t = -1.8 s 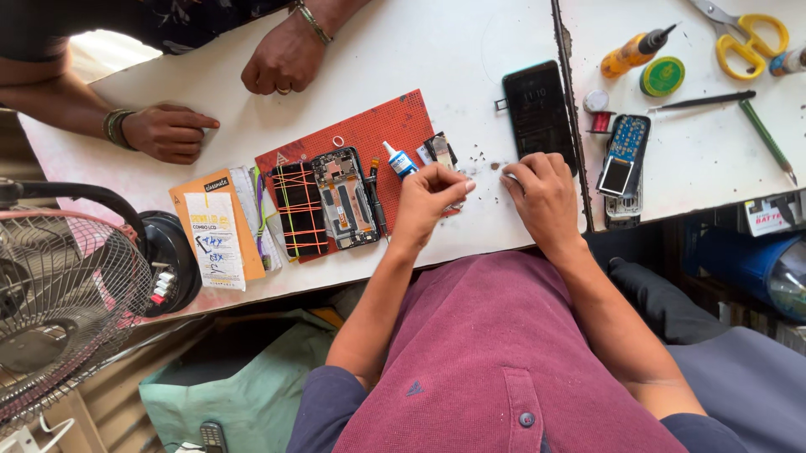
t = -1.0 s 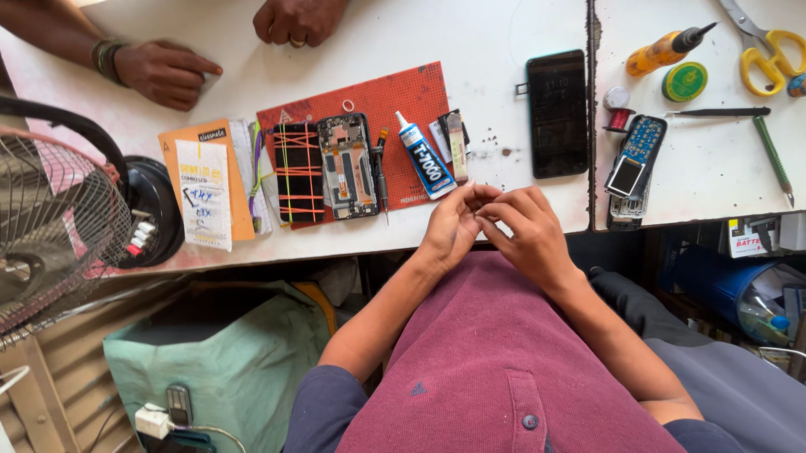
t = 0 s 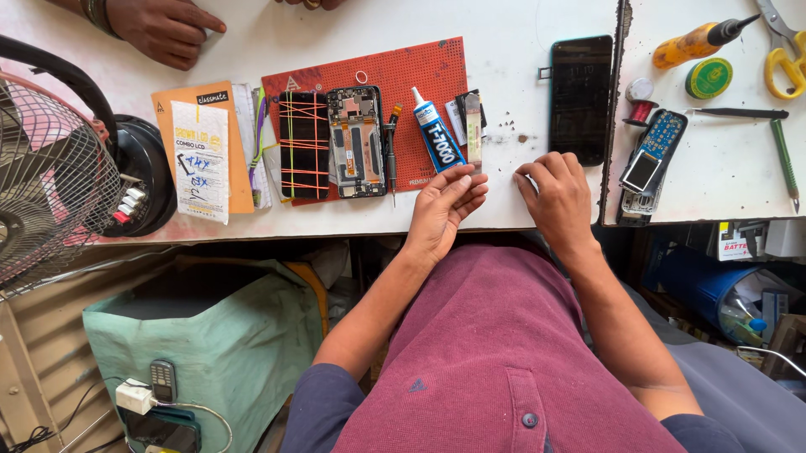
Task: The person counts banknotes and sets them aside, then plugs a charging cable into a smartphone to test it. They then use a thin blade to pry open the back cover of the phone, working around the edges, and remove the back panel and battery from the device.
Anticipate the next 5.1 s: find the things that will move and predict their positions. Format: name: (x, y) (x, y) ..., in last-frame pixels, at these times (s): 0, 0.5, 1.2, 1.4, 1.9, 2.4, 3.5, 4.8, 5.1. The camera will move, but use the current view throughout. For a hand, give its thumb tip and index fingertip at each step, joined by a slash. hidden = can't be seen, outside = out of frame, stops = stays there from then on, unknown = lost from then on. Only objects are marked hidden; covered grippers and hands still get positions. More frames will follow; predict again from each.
small metal part: (529, 181) (480, 190) (478, 186) (477, 188) (472, 187) hidden hidden hidden hidden
left hand: (460, 177)/(473, 168) (478, 158)/(508, 155) (471, 152)/(506, 157) (471, 152)/(505, 156) (467, 145)/(493, 159) (504, 114)/(500, 112) (500, 123)/(497, 119) (449, 160)/(458, 170) (455, 160)/(471, 165)
right hand: (519, 178)/(523, 173) (501, 191)/(503, 182) (508, 122)/(516, 120) (513, 134)/(522, 132) (511, 118)/(518, 116) (544, 109)/(546, 105) (506, 106)/(515, 101) (500, 119)/(508, 113) (479, 163)/(483, 159)

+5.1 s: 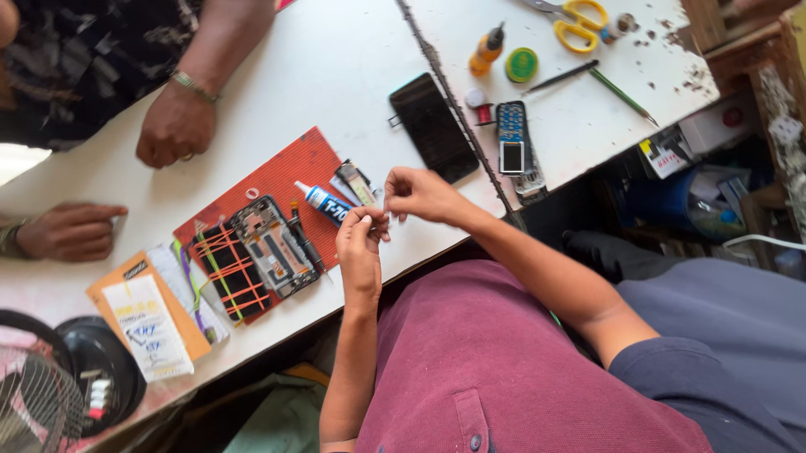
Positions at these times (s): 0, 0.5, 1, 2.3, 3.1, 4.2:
left hand: (367, 215)/(381, 213) (548, 240)/(570, 216) (418, 143)/(434, 138) (384, 142)/(396, 135) (386, 156)/(397, 141) (328, 154)/(317, 153)
right hand: (388, 207)/(390, 202) (525, 195)/(512, 194) (572, 126)/(553, 126) (534, 133)/(542, 108) (421, 155)/(449, 96) (431, 196)/(436, 189)

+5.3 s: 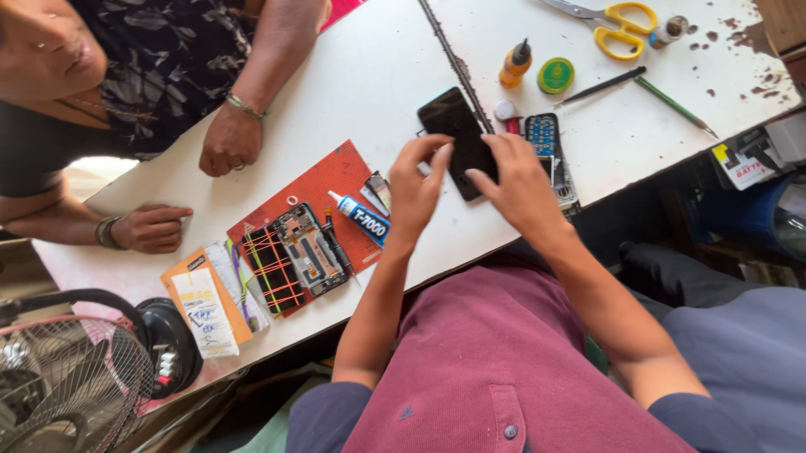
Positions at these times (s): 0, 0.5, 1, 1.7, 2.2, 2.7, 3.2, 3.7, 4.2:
black smartphone with teal back: (458, 141) (455, 141) (468, 215) (516, 190) (472, 205) (443, 242) (308, 231) (293, 292) (293, 271)
SIM card tray: (421, 132) (421, 132) (433, 196) (448, 194) (436, 198) stops
thin paper-wrapped prying blade: (380, 190) (380, 190) (380, 190) (380, 190) (380, 190) (380, 190) (380, 190) (380, 190) (404, 233)
left hand: (446, 148)/(447, 141) (406, 186)/(400, 174) (429, 188)/(434, 177) (442, 185)/(442, 184) (427, 206)/(415, 172) (400, 216)/(393, 188) (327, 280)/(312, 239) (348, 305)/(305, 285) (349, 275)/(315, 257)
right hand: (475, 173)/(490, 136) (451, 177)/(484, 114) (472, 218)/(489, 169) (526, 190)/(530, 153) (489, 197)/(479, 164) (464, 229)/(449, 203) (554, 172)/(537, 166) (436, 208)/(434, 187) (433, 240)/(432, 238)

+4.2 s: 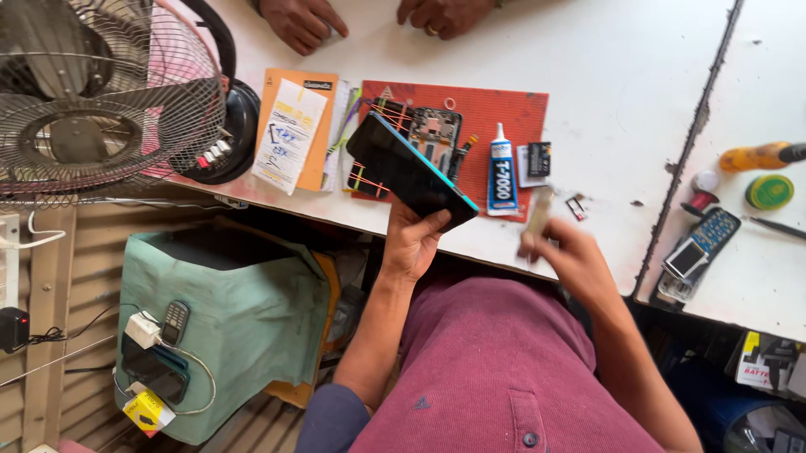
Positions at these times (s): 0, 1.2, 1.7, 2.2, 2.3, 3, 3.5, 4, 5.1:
black smartphone with teal back: (411, 172) (445, 152) (441, 164) (449, 165) (449, 164) (455, 167) (459, 177) (468, 182) (470, 207)
thin paper-wrapped prying blade: (536, 221) (615, 191) (610, 206) (577, 201) (575, 202) (565, 206) (587, 195) (587, 198) (598, 213)
left hand: (448, 215)/(430, 175) (486, 204)/(477, 177) (480, 202)/(472, 183) (486, 209)/(483, 194) (486, 210)/(484, 194) (488, 211)/(484, 194) (488, 220)/(483, 199) (496, 225)/(495, 208) (498, 244)/(498, 225)
right hand: (529, 241)/(527, 239) (543, 209)/(556, 192) (541, 211)/(550, 202) (534, 217)/(542, 204) (533, 216)/(542, 203) (532, 216)/(535, 201) (526, 219)/(537, 202) (529, 220)/(541, 205) (529, 236)/(535, 219)

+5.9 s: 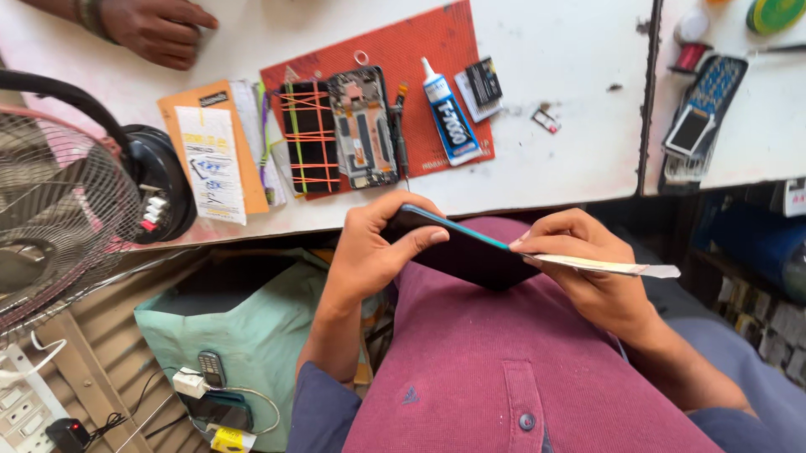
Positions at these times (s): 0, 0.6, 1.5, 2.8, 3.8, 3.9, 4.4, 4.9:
black smartphone with teal back: (469, 249) (446, 240) (451, 237) (452, 238) (480, 251) (482, 251) (497, 237) (512, 254)
thin paper-wrapped prying blade: (601, 266) (553, 216) (572, 223) (534, 234) (530, 180) (537, 170) (579, 147) (565, 225)
left hand: (444, 235)/(438, 216) (433, 221)/(427, 204) (440, 232)/(427, 205) (447, 222)/(434, 202) (482, 235)/(466, 200) (483, 221)/(476, 195) (510, 212)/(503, 188) (548, 225)/(546, 200)
right hand: (530, 259)/(519, 247) (548, 234)/(532, 224) (532, 255)/(528, 239) (509, 252)/(514, 237) (485, 203)/(505, 194) (492, 199)/(505, 184) (530, 187)/(538, 168) (592, 219)/(564, 200)

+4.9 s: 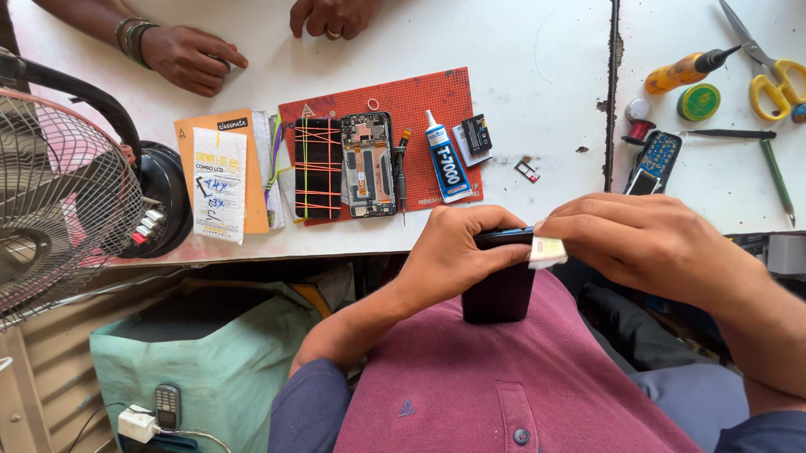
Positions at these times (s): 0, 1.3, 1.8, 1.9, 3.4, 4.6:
black smartphone with teal back: (500, 277) (488, 284) (491, 285) (491, 285) (472, 307) (487, 313)
thin paper-wrapped prying blade: (547, 249) (579, 273) (587, 242) (581, 248) (566, 279) (556, 291)
left hand: (532, 251)/(529, 231) (534, 265)/(533, 246) (544, 264)/(542, 248) (547, 264)/(544, 246) (494, 302)/(491, 292) (500, 306)/(500, 308)
right hand: (569, 245)/(546, 227) (590, 253)/(567, 241) (570, 254)/(565, 238) (567, 254)/(564, 236) (512, 281)/(520, 268) (533, 288)/(528, 273)

